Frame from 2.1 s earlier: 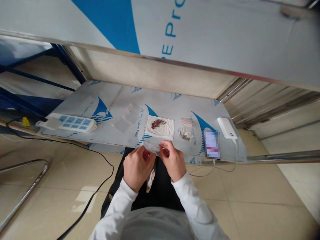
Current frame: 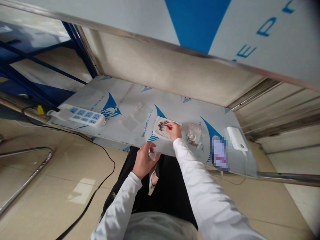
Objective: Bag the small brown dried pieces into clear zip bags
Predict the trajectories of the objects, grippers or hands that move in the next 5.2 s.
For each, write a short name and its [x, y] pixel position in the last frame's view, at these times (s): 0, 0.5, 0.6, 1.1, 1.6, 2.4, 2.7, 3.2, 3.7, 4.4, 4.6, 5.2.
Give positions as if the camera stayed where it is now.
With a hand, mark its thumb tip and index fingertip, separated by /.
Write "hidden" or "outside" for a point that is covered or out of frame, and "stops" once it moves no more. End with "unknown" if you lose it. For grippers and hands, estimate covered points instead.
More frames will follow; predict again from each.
clear zip bag: [152, 154] [166, 130] [166, 131] [166, 135] [150, 140] [153, 139] [161, 141] [172, 144] [174, 149] [174, 151] [177, 153] [181, 156]
pinch of brown dried pieces: hidden hidden hidden hidden [162, 128] [157, 133] hidden hidden hidden hidden hidden hidden
left hand: [158, 153]/[156, 148] [170, 133]/[168, 129] [172, 133]/[170, 128] [172, 137]/[170, 132] [157, 138]/[153, 135] [160, 139]/[156, 134] [167, 143]/[163, 134] [167, 139]/[165, 138] [170, 141]/[169, 142] [170, 142]/[169, 144] [174, 145]/[172, 145] [180, 151]/[179, 150]
right hand: [167, 128]/[165, 126] [172, 126]/[172, 125] [170, 130]/[170, 127] [165, 132]/[163, 132] [162, 130]/[161, 128] [158, 134]/[159, 134] [160, 143]/[160, 143] [176, 144]/[176, 133] [177, 144]/[175, 142] [179, 147]/[178, 144] [180, 148]/[179, 148] [183, 152]/[182, 154]

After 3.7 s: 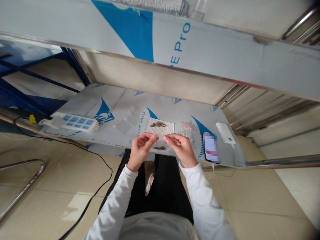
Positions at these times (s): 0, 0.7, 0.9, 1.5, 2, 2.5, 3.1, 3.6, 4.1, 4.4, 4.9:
clear zip bag: [160, 143] [160, 145] [163, 147] [167, 150] [171, 153] [177, 149] [185, 134] stops
clear zip bag: [123, 126] [123, 126] [123, 126] [123, 126] [123, 126] [123, 126] [122, 125] [150, 136] [153, 146] [153, 148] [152, 148]
left hand: [157, 137]/[157, 139] [158, 139]/[157, 140] [161, 140]/[161, 141] [168, 146]/[167, 146] [174, 150]/[172, 151] [160, 139]/[163, 141] [126, 128]/[120, 125] [140, 143]/[142, 137] [154, 145]/[154, 147] [155, 151]/[155, 150] [154, 156]/[154, 160]
right hand: [164, 139]/[164, 139] [166, 142]/[166, 140] [167, 142]/[167, 143] [170, 146]/[170, 148] [174, 152]/[173, 152] [182, 142]/[181, 139] [191, 141]/[197, 137] [156, 146]/[159, 137] [159, 148]/[155, 144] [156, 150]/[154, 148] [157, 154]/[150, 147]

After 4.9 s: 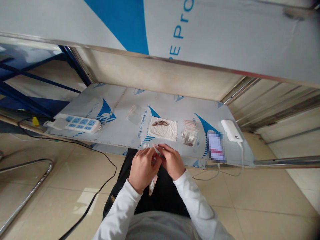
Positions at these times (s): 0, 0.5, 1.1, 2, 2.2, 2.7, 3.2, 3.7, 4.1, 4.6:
clear zip bag: [154, 149] [150, 154] [143, 157] [147, 150] [146, 151] [142, 151] [139, 150] stops
pinch of brown dried pieces: hidden hidden [160, 121] [148, 148] hidden hidden hidden hidden hidden hidden
left hand: [156, 157]/[156, 161] [154, 155]/[153, 151] [150, 158]/[149, 155] [155, 150]/[154, 146] [153, 152]/[153, 151] [154, 149]/[151, 146] [150, 150]/[148, 147] stops
right hand: [160, 154]/[152, 148] [158, 143]/[157, 142] [159, 121]/[159, 122] [151, 150]/[147, 153] [149, 151]/[148, 154] [167, 126]/[164, 124] stops

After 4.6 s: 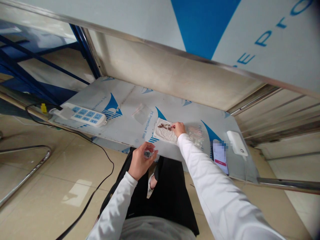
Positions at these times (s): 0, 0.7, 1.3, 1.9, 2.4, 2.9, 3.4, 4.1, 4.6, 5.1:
clear zip bag: [148, 153] [153, 157] [153, 156] [161, 157] [163, 159] [163, 163] [163, 167] [164, 168] [174, 170] [197, 145]
pinch of brown dried pieces: [172, 127] [153, 153] hidden hidden hidden hidden hidden hidden hidden hidden
left hand: [156, 151]/[153, 148] [157, 158]/[159, 152] [161, 162]/[154, 145] [158, 151]/[156, 151] [158, 154]/[157, 154] [160, 156]/[158, 157] [163, 158]/[162, 158] [169, 166]/[169, 165] [169, 162]/[170, 164] [166, 154]/[166, 148]
right hand: [172, 127]/[170, 127] [155, 155]/[150, 152] [163, 158]/[162, 158] [165, 153]/[163, 151] [168, 155]/[166, 153] [168, 159]/[167, 156] [168, 162]/[167, 158] [172, 165]/[169, 161] [175, 165]/[173, 162] [201, 138]/[199, 134]

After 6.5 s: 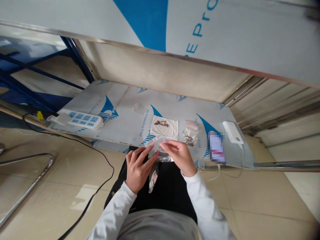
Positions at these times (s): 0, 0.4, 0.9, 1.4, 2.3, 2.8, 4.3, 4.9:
clear zip bag: [158, 147] [155, 156] [153, 156] [149, 153] [148, 168] [146, 168] [142, 159] [140, 159]
left hand: [153, 160]/[159, 154] [154, 157]/[153, 161] [155, 164]/[154, 161] [155, 169]/[154, 174] [157, 169]/[153, 166] [154, 170]/[148, 160] [150, 157]/[145, 152] [147, 157]/[143, 153]
right hand: [162, 145]/[161, 143] [166, 160]/[161, 156] [159, 159]/[155, 153] [158, 164]/[151, 162] [171, 130]/[169, 129] [167, 125]/[166, 125] [165, 126]/[164, 123] [163, 122]/[161, 122]

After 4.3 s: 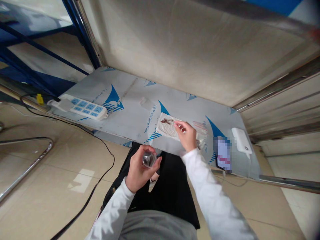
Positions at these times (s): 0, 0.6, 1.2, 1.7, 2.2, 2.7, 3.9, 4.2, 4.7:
clear zip bag: [149, 159] [146, 158] [151, 158] [151, 165] [147, 165] [148, 168] [167, 165] [167, 165] [169, 167]
pinch of brown dried pieces: hidden [168, 121] [157, 152] [153, 165] hidden hidden hidden hidden hidden
left hand: [158, 159]/[153, 153] [155, 158]/[150, 153] [159, 159]/[155, 151] [162, 169]/[158, 160] [160, 165]/[154, 160] [161, 166]/[154, 161] [167, 155]/[164, 156] [167, 158]/[166, 156] [169, 161]/[169, 160]
right hand: [176, 126]/[173, 123] [170, 120]/[168, 120] [163, 151]/[161, 149] [158, 177]/[155, 169] [169, 128]/[167, 123] [167, 125]/[166, 123] [170, 156]/[167, 156] [171, 158]/[168, 154] [173, 164]/[172, 164]

